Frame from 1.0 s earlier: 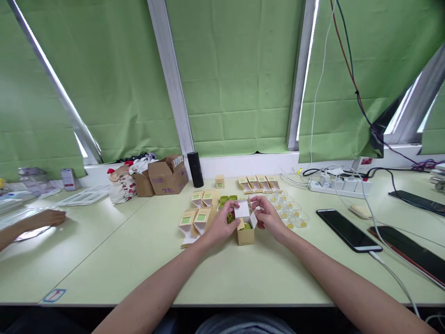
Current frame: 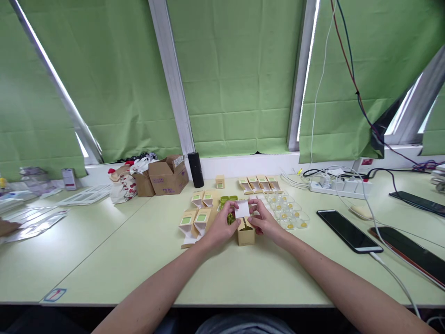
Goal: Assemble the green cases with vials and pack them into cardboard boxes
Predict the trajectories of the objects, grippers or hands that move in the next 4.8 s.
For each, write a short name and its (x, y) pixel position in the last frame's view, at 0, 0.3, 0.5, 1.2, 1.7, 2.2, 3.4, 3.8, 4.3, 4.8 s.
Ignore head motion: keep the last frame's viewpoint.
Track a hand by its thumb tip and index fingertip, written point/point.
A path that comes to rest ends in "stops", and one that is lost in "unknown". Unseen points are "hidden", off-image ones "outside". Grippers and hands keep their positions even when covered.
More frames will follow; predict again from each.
left hand: (241, 221)/(238, 211) (241, 220)/(234, 209) (241, 220)/(237, 209) (241, 220)/(241, 218) (236, 222)/(240, 217) (237, 225)/(237, 225) (237, 233)/(239, 233) (238, 234)/(238, 236) (238, 236)/(238, 238) (233, 216)/(238, 221)
right hand: (247, 220)/(248, 205) (246, 222)/(248, 206) (246, 222)/(248, 206) (253, 215)/(249, 208) (253, 219)/(250, 213) (254, 224)/(254, 224) (257, 231)/(255, 232) (257, 233)/(257, 233) (257, 234)/(259, 235) (256, 231)/(253, 223)

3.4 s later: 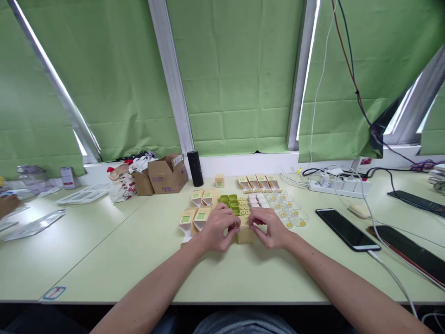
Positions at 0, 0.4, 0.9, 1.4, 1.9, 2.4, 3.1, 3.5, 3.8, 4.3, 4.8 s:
small tan cardboard box: (245, 231) (245, 231) (245, 231) (245, 231) (245, 230) (246, 230) (248, 229) (249, 229) (251, 228) (234, 184) (223, 183)
left hand: (236, 232)/(237, 232) (237, 232)/(237, 234) (237, 234)/(237, 236) (232, 215)/(237, 219) (236, 218)/(237, 222) (234, 217)/(239, 217) (234, 218)/(235, 225) (247, 227)/(249, 213) (250, 233)/(252, 222) (235, 188)/(235, 178) (223, 183)/(225, 175)
right hand: (255, 230)/(254, 230) (256, 231)/(256, 231) (256, 232)/(257, 234) (255, 229)/(252, 222) (257, 229)/(251, 218) (254, 230)/(251, 218) (263, 216)/(255, 210) (265, 214)/(258, 207) (264, 211)/(258, 204) (264, 209)/(258, 202) (261, 211)/(256, 204)

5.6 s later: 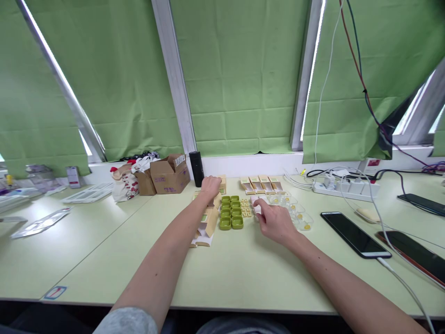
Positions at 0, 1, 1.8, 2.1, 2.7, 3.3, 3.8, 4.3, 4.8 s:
green plastic case: (232, 223) (232, 223) (232, 223) (232, 223) (239, 225) (243, 217) (241, 215) (241, 213) (241, 211)
right hand: (262, 215)/(256, 208) (260, 217)/(254, 209) (258, 223)/(254, 224) (255, 224)/(253, 224) (250, 227)/(250, 220) (250, 223)/(248, 213) (251, 220)/(248, 207) (250, 217)/(251, 202) (250, 213)/(250, 202)

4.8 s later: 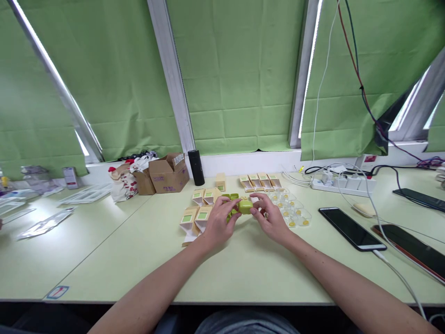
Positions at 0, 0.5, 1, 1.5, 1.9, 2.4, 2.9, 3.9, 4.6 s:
green plastic case: (243, 207) (244, 207) (242, 206) (243, 210) (234, 205) (235, 202) (236, 203) (235, 206) (236, 207)
small yellow loop strap: hidden hidden hidden hidden hidden hidden (247, 211) (255, 201) (254, 205)
left hand: (239, 212)/(242, 200) (241, 212)/(242, 205) (237, 210)/(241, 202) (239, 216)/(250, 205) (236, 212)/(238, 198) (237, 208)/(233, 194) (239, 211)/(234, 196) (238, 212)/(235, 198) (239, 213)/(237, 199)
right hand: (250, 209)/(250, 198) (249, 215)/(247, 201) (249, 213)/(247, 201) (247, 215)/(244, 206) (253, 211)/(247, 210) (258, 223)/(250, 221) (258, 217)/(249, 217) (257, 197)/(256, 200) (254, 202)/(256, 199)

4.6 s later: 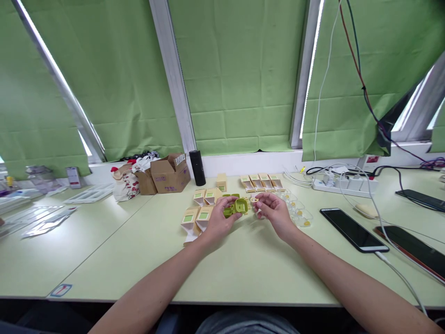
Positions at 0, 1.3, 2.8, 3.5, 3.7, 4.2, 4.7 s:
small yellow loop strap: (255, 205) (249, 213) (246, 210) (241, 208) stops
left hand: (240, 214)/(238, 199) (245, 221)/(246, 206) (244, 218)/(244, 202) (239, 210)/(241, 211) stops
right hand: (255, 202)/(257, 199) (253, 212)/(248, 214) (251, 218)/(245, 201) (251, 215)/(247, 202) stops

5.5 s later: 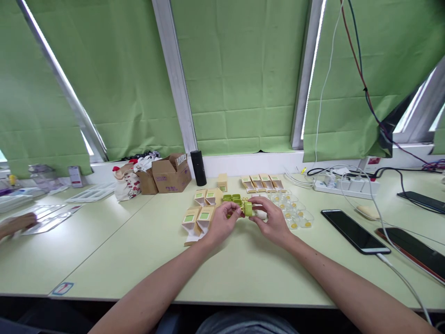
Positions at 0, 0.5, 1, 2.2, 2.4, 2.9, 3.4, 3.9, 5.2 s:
green plastic case: (247, 209) (248, 209) (248, 206) (242, 209) (242, 209) (242, 209) (242, 209) (243, 206) (240, 201)
small yellow loop strap: (241, 210) (241, 210) (244, 208) hidden hidden hidden hidden (243, 208) (235, 200)
left hand: (244, 209)/(241, 213) (244, 208)/(240, 212) (237, 207)/(236, 205) (242, 214)/(244, 202) (242, 214)/(243, 202) (243, 214)/(243, 201) (243, 214)/(243, 201) (240, 212)/(243, 199) (247, 208)/(240, 195)
right hand: (251, 214)/(249, 203) (252, 214)/(250, 202) (256, 211)/(251, 198) (253, 214)/(244, 210) (253, 214)/(244, 210) (253, 214)/(245, 211) (254, 214)/(244, 210) (254, 209)/(250, 205) (269, 203)/(265, 202)

